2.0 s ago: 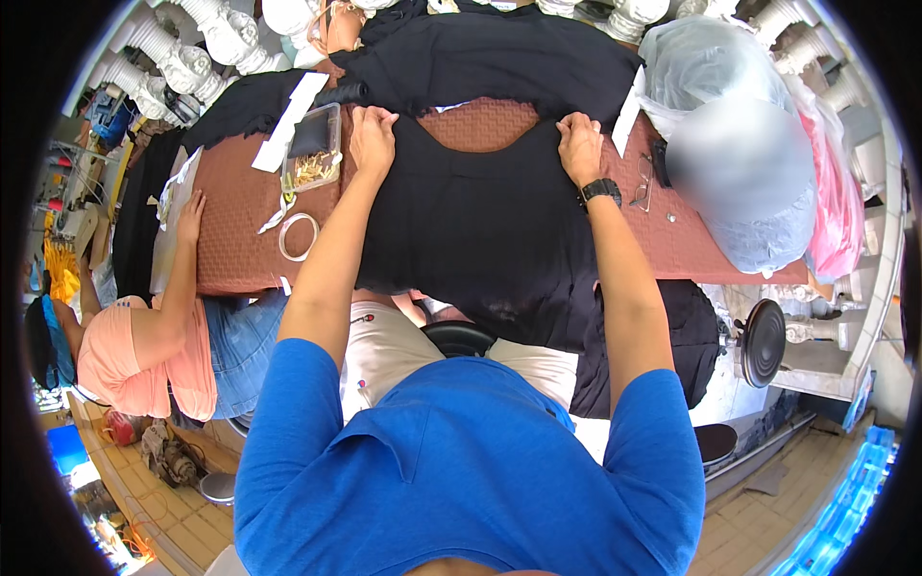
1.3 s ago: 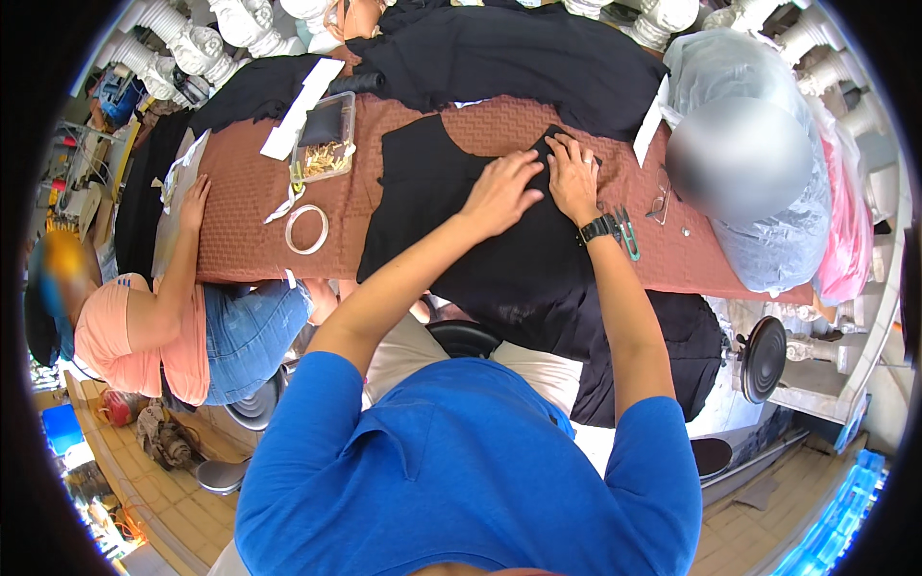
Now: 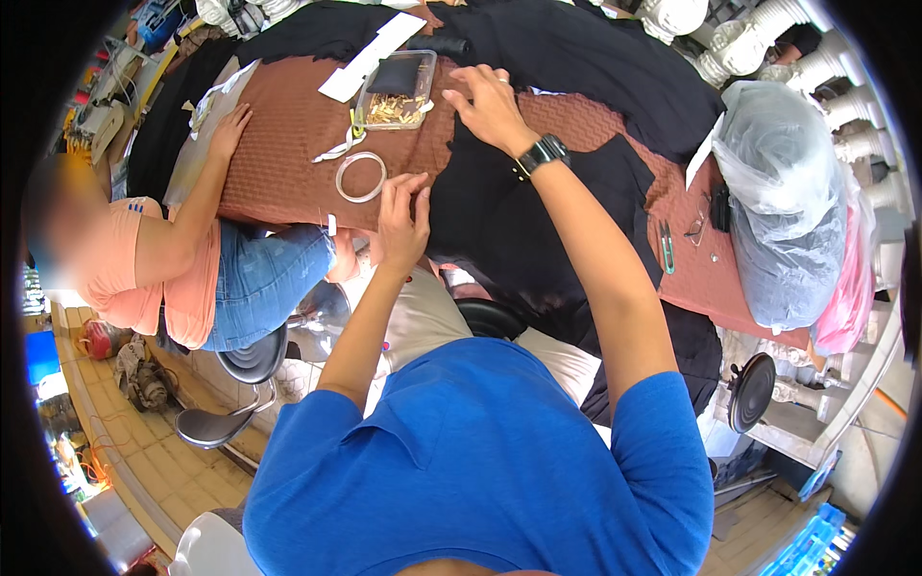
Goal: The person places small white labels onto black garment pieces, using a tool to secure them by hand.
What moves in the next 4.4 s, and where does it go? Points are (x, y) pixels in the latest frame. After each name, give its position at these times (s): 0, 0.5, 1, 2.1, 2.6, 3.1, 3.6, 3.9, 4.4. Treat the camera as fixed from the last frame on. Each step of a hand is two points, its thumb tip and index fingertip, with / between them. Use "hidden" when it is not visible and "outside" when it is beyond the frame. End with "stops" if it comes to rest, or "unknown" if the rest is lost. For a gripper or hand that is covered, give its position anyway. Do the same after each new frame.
needle with black thread: hidden hidden (427, 69) (511, 169) (550, 212) (571, 231) (566, 226) (561, 221) (565, 219)
left hand: (424, 188)/(423, 174) (432, 193)/(427, 179) (435, 193)/(429, 178) (408, 184)/(419, 188) (438, 198)/(441, 202) (469, 195)/(476, 200) (475, 197)/(477, 203) (466, 197)/(469, 200) (470, 199)/(473, 195)
right hand: (452, 94)/(457, 77) (410, 71)/(416, 66) (426, 60)/(433, 56) (607, 137)/(599, 137) (652, 201)/(647, 199) (669, 234)/(665, 230) (657, 219)/(654, 218) (652, 214)/(650, 213) (657, 213)/(654, 210)

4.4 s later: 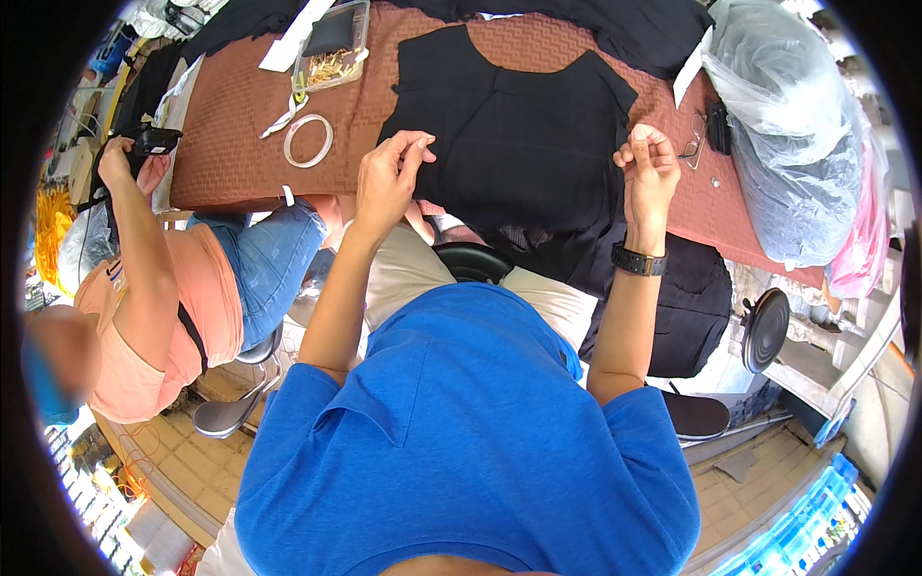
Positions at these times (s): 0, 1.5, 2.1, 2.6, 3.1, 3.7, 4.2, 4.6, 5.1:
white notched paper template: (691, 66) (691, 66) (691, 66) (691, 66) (691, 66) (691, 66) (691, 66) (699, 58) (569, 123)
left hand: (420, 142)/(425, 137) (483, 116)/(480, 86) stops
right hand: (638, 131)/(635, 128) (790, 158)/(791, 157) (672, 140)/(670, 134) (669, 139)/(669, 136) (676, 131)/(679, 128) (674, 138)/(678, 134) (670, 126)/(679, 128) (678, 83)/(686, 87) (550, 172)/(563, 137)

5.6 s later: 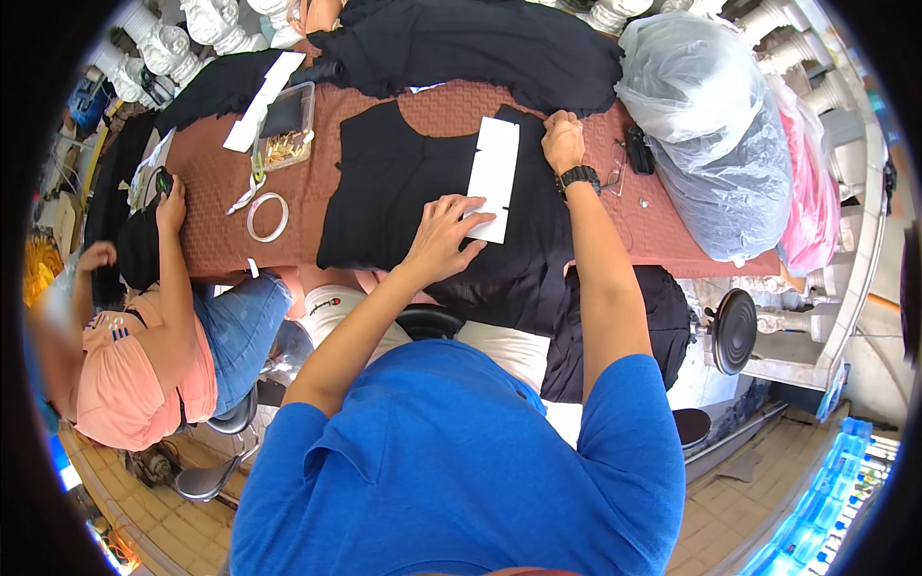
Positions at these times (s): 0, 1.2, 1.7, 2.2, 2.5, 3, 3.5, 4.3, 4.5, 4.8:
white notched paper template: (493, 180) (489, 164) stops
left hand: (481, 245)/(492, 218) (489, 228)/(489, 198) (491, 221)/(490, 193) (491, 221)/(490, 193) (491, 221)/(488, 193) stops
right hand: (551, 125)/(550, 122) (504, 139)/(519, 121) (506, 139)/(505, 118) stops

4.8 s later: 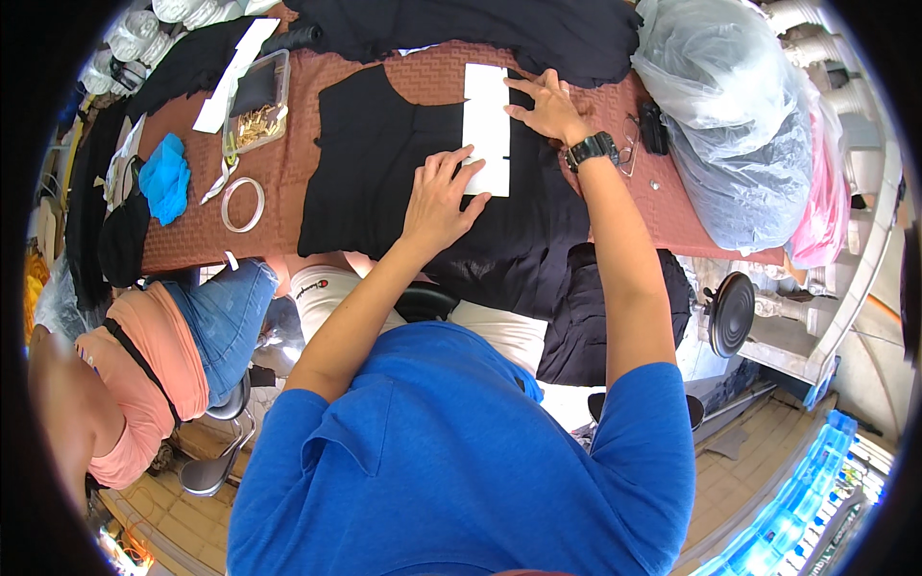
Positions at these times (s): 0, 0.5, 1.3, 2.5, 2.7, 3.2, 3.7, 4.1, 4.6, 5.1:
left hand: (485, 197)/(481, 164) (481, 194)/(482, 165) (474, 195)/(481, 164) (484, 198)/(483, 164) (486, 186)/(484, 161) (492, 178)/(492, 153) stops
right hand: (508, 110)/(508, 82) (507, 113)/(507, 80) (508, 114)/(508, 81) (507, 112)/(508, 80) (508, 112)/(508, 80) (507, 113)/(509, 80) (494, 86)/(492, 62) (265, 119)/(263, 118) (261, 122)/(260, 118) (259, 124)/(254, 120)

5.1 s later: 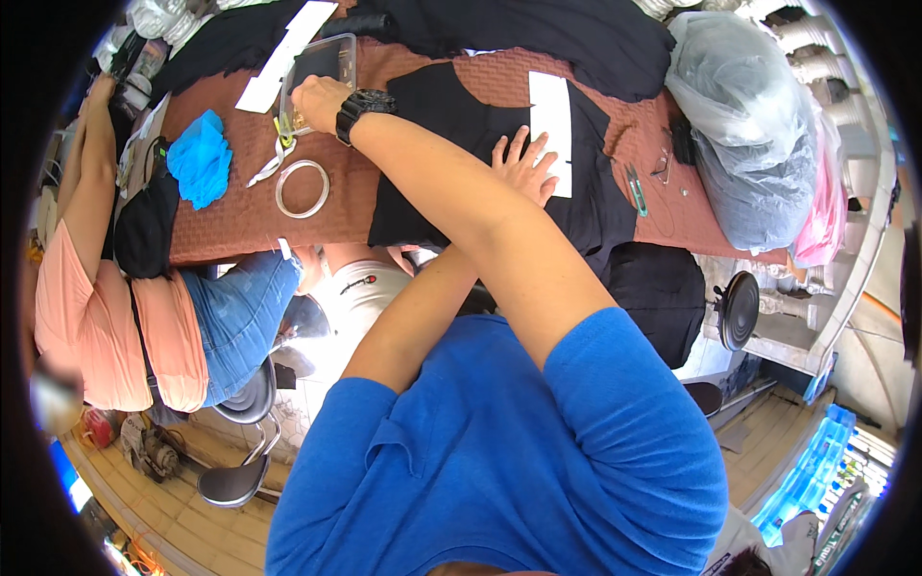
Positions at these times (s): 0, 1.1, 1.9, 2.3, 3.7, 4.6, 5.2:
small gold metal tag: hidden hidden (507, 108) (576, 158) (567, 160) stops
right hand: (309, 109)/(303, 104) (304, 106)/(302, 101) (514, 110)/(506, 104) (577, 163)/(576, 153) (571, 155)/(563, 136) (575, 159)/(582, 141) (569, 156)/(580, 137)

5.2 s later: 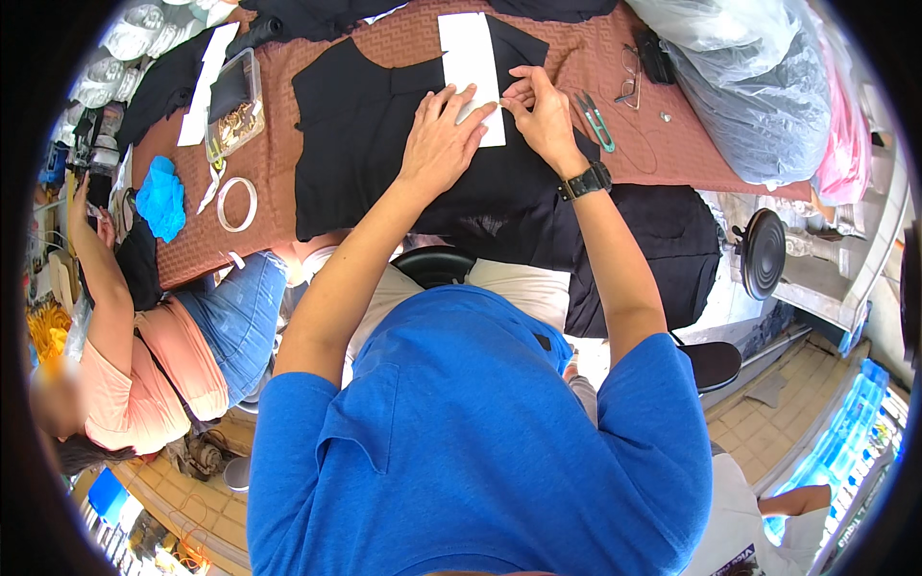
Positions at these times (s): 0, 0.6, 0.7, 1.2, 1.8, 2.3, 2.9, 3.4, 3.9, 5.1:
small gold metal tag: hidden hidden hidden hidden hidden hidden hidden (359, 62) (506, 101) (503, 99)
right hand: (508, 98)/(514, 74) (506, 98)/(513, 76) (506, 98)/(513, 76) (507, 97)/(516, 76) (517, 87)/(522, 70) (388, 84)/(385, 68) (259, 104)/(253, 98) (359, 60)/(366, 50) (510, 99)/(508, 96) (511, 97)/(498, 76)

